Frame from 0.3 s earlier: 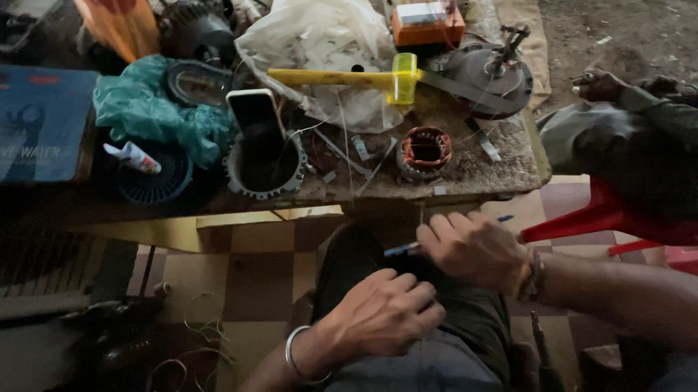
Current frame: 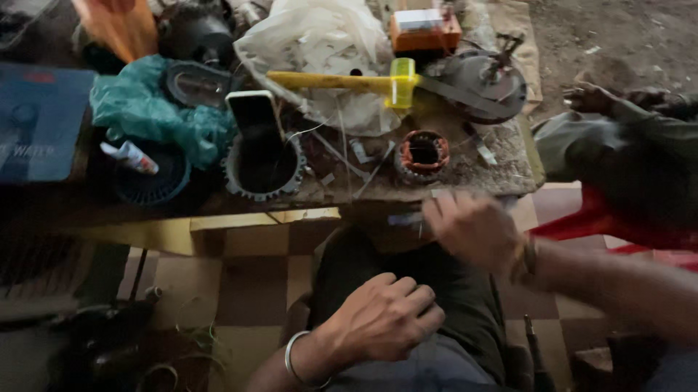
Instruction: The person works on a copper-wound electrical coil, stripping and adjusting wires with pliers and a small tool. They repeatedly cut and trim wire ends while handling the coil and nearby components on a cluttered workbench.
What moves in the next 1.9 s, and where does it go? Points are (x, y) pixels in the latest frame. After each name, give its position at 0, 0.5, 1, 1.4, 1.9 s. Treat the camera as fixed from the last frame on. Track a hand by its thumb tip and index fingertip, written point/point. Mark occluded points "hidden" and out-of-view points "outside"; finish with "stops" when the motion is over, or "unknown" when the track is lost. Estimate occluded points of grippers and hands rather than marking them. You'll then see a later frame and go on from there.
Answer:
blue-handled scissors: (421, 218) (418, 249) (414, 267) (414, 264) (412, 251)
left hand: (426, 324)/(424, 316) (419, 328)/(420, 320) (413, 331)/(418, 318) (407, 337)/(413, 316) (404, 332)/(414, 312)
right hand: (438, 218)/(440, 212) (431, 239)/(438, 241) (422, 259)/(431, 255) (414, 260)/(425, 251) (411, 247)/(418, 240)

